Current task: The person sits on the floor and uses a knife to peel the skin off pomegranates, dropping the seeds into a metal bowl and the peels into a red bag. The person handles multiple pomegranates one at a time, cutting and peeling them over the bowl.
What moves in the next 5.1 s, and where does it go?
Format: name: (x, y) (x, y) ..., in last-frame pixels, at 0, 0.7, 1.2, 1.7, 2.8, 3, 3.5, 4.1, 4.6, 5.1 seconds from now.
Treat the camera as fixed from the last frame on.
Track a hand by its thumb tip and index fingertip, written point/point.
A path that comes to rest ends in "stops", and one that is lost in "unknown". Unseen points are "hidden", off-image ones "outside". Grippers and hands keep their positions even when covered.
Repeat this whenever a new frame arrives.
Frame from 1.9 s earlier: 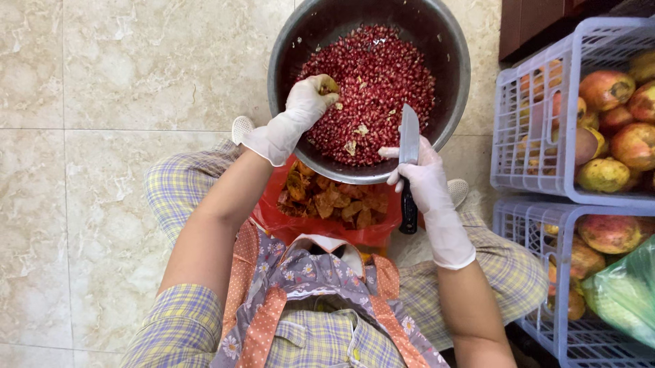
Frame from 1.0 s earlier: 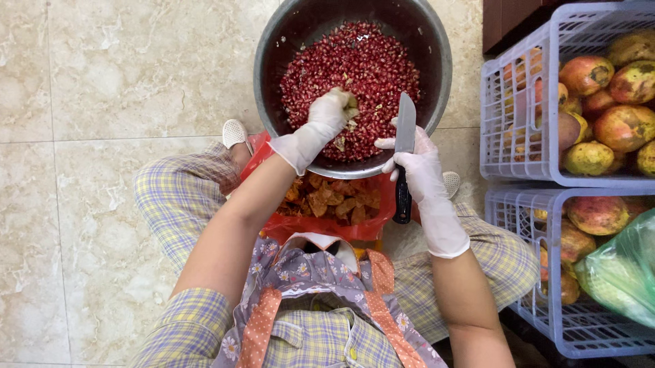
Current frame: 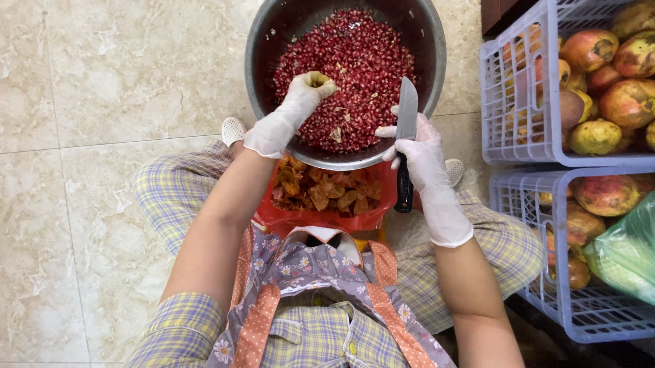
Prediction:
black-handled kitchen knife: (406, 145) (403, 145) (402, 144) (401, 145) (394, 135) (393, 135) (391, 130) (384, 130) (385, 131) (396, 128)
bunch of pale pomegranate pith scraps: (318, 84) (325, 96) (332, 100) (335, 132) (353, 133) (353, 133) (353, 124) (354, 129) (357, 130) (363, 122)
left hand: (338, 84)/(335, 83) (333, 100)/(336, 95) (345, 104)/(346, 99) (341, 130)/(339, 118) (359, 124)/(364, 121) (361, 124)/(365, 120) (370, 135)/(367, 118) (365, 126)/(365, 127) (364, 122)/(367, 129) (356, 122)/(360, 119)
right hand: (401, 145)/(397, 110) (397, 145)/(392, 113) (397, 144)/(391, 113) (394, 145)/(389, 114) (371, 132)/(375, 128) (375, 127)/(377, 127) (368, 122)/(374, 118) (362, 132)/(373, 118) (362, 134)/(368, 115) (376, 122)/(377, 109)

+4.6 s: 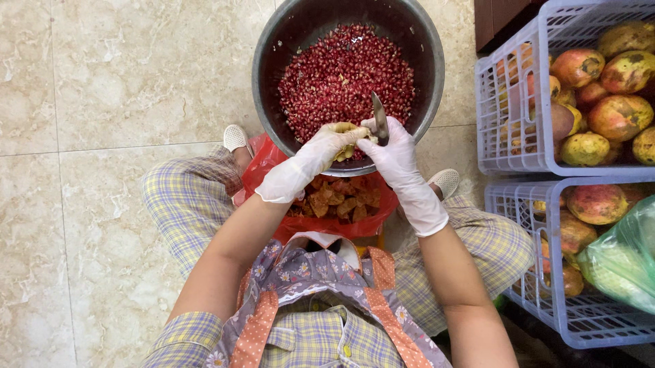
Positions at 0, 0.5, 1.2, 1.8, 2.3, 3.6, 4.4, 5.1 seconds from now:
black-handled kitchen knife: (384, 139) (395, 136) (391, 137) (396, 140) (393, 140) (386, 140) (390, 137) (398, 134)
bunch of pale pomegranate pith scraps: (356, 138) (362, 130) (356, 134) (359, 135) (353, 133) (354, 137) (343, 131) (324, 138)
left hand: (363, 130)/(366, 137) (356, 131)/(359, 128) (359, 137)/(362, 127) (358, 138)/(362, 127) (365, 139)/(363, 130) (357, 132)/(360, 126) (350, 129)/(355, 122) (331, 133)/(338, 126)
right hand: (361, 142)/(367, 124) (375, 130)/(376, 118) (363, 138)/(370, 128) (377, 131)/(372, 124) (373, 133)/(374, 124) (360, 142)/(366, 119) (366, 135)/(371, 117) (382, 132)/(380, 107)

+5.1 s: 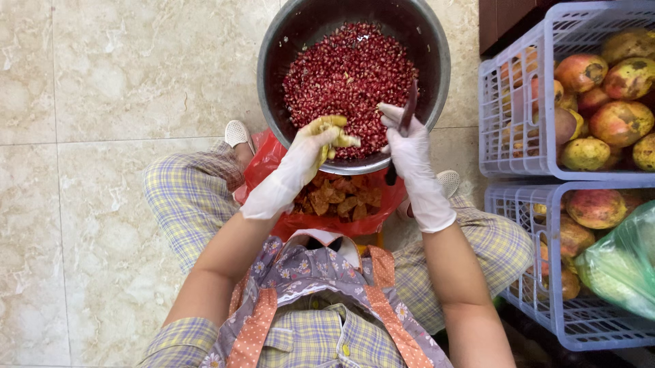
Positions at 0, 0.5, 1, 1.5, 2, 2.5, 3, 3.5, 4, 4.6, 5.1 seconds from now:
black-handled kitchen knife: (402, 133) (416, 137) (426, 143) (438, 145) (442, 146) (426, 149) (409, 154) (416, 151) (417, 150) (577, 118) outside
bunch of pale pomegranate pith scraps: (327, 135) (308, 183) hidden hidden hidden hidden hidden hidden hidden hidden hidden
left hand: (334, 130)/(342, 122) (315, 189)/(316, 184) (343, 79)/(342, 76) (364, 90)/(373, 92) (366, 83)/(368, 86) (319, 201)/(327, 189) (336, 149)/(361, 128) (346, 95)/(381, 87) (326, 114)/(329, 79) (375, 109)/(370, 71) (406, 106)/(407, 69)
right hand: (386, 130)/(385, 105) (393, 131)/(403, 112) (406, 132)/(405, 120) (419, 132)/(417, 122) (425, 132)/(422, 123) (408, 140)/(413, 129) (401, 139)/(415, 130) (402, 137)/(411, 137) (404, 138)/(412, 134) (491, 104)/(503, 90) outside

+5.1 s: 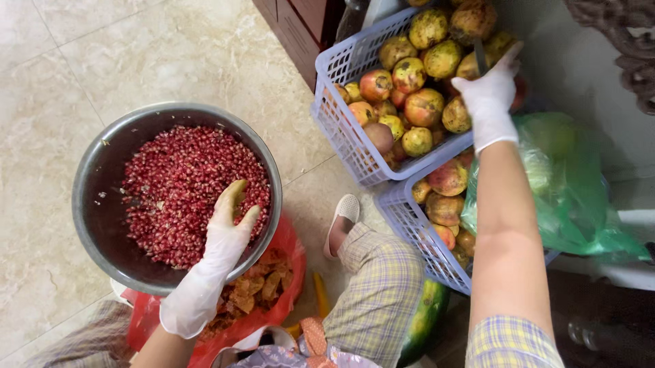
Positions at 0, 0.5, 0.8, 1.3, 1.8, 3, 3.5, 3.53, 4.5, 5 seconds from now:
black-handled kitchen knife: (483, 70) (423, 99) (255, 208) (248, 272) (241, 266) (246, 258) (257, 261) (255, 260) (238, 247) (262, 260)
yellow pomegranate: (473, 67) (400, 95) (213, 240) (155, 265) (165, 259) (158, 270) (175, 254) (175, 255) (182, 244) (192, 251)
left hand: (256, 210)/(240, 182) (275, 213)/(266, 180) (180, 215)/(227, 200) (183, 256)/(168, 218) (204, 270)/(167, 221) (143, 246)/(195, 231) (191, 254)/(179, 218) (187, 255)/(180, 218) (171, 250)/(175, 215) (165, 245)/(205, 222)
right hand: (455, 82)/(522, 41) (386, 112)/(425, 69) (237, 221)/(248, 170) (221, 262)/(219, 230) (208, 251)/(209, 228) (228, 258)/(218, 234) (229, 252)/(227, 219) (228, 254)/(224, 220) (222, 251)/(216, 215) (238, 252)/(231, 220)

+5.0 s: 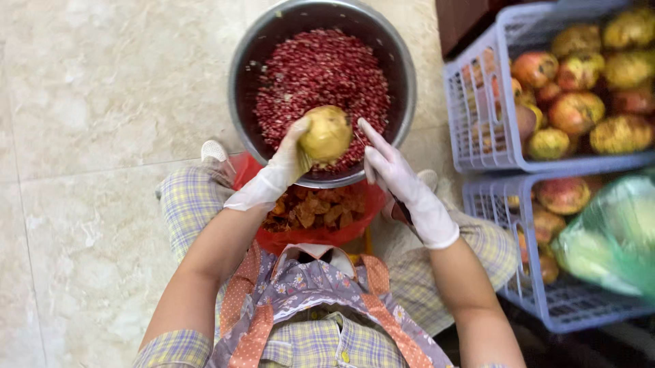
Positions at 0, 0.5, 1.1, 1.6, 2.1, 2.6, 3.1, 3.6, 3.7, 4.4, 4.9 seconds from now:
black-handled kitchen knife: (375, 172) (364, 168) (367, 161) (380, 168) (371, 180) (377, 177) (365, 182) (366, 184) (368, 182) (377, 181) (369, 187)
yellow pomegranate: (325, 134) (322, 138) (329, 138) (325, 137) (295, 117) (295, 117) (295, 117) (295, 117) (295, 117) (295, 117) (316, 113)
round pomegranate rind cap: hidden hidden (342, 128) (368, 106) (344, 124) (343, 126) (330, 130) (329, 132) (328, 132) hidden hidden
left hand: (304, 118)/(332, 117) (303, 120)/(333, 128) (308, 113)/(338, 127) (327, 142)/(322, 109) (335, 124)/(335, 107) (322, 122)/(329, 120) (337, 135)/(332, 126) (335, 137)/(330, 132) (334, 135)/(328, 131) (323, 151)/(299, 102) (317, 107)/(301, 89)
right hand: (362, 154)/(358, 124) (355, 165)/(349, 131) (352, 147)/(358, 112) (390, 114)/(374, 133) (362, 130)/(361, 161) (369, 131)/(358, 152) (353, 138)/(348, 123) (353, 139)/(347, 124) (355, 137)/(351, 122) (369, 133)/(359, 126) (354, 149)/(345, 135)

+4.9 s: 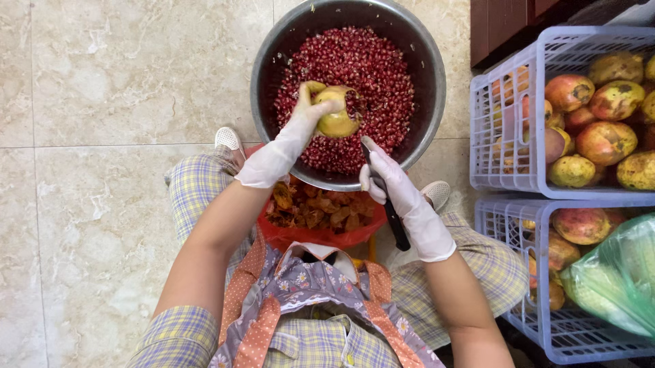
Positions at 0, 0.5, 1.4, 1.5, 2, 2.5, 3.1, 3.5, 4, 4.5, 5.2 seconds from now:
black-handled kitchen knife: (382, 191) (377, 193) (379, 182) (378, 178) (370, 190) (371, 186) (376, 170) (371, 191) (372, 188) (374, 173) (373, 189)
yellow pomegranate: (337, 111) (343, 120) (344, 131) (341, 130) (344, 110) (343, 115) (339, 124) (343, 112) (345, 116) (342, 122) (341, 108)
left hand: (339, 105)/(324, 86) (347, 113)/(339, 95) (336, 105)/(355, 112) (328, 98)/(356, 117) (338, 109)/(334, 88) (352, 121)/(335, 87) (325, 99)/(354, 118) (343, 111)/(327, 90) (354, 125)/(342, 87) (327, 98)/(354, 108) (338, 109)/(323, 86)
right hand: (374, 152)/(363, 137) (364, 161)/(363, 134) (364, 160)/(374, 120) (364, 162)/(373, 136) (360, 153)/(350, 130) (358, 150)/(359, 125) (365, 155)/(371, 118) (357, 158)/(356, 128) (360, 151)/(360, 126) (359, 160)/(372, 120) (360, 155)/(356, 128)

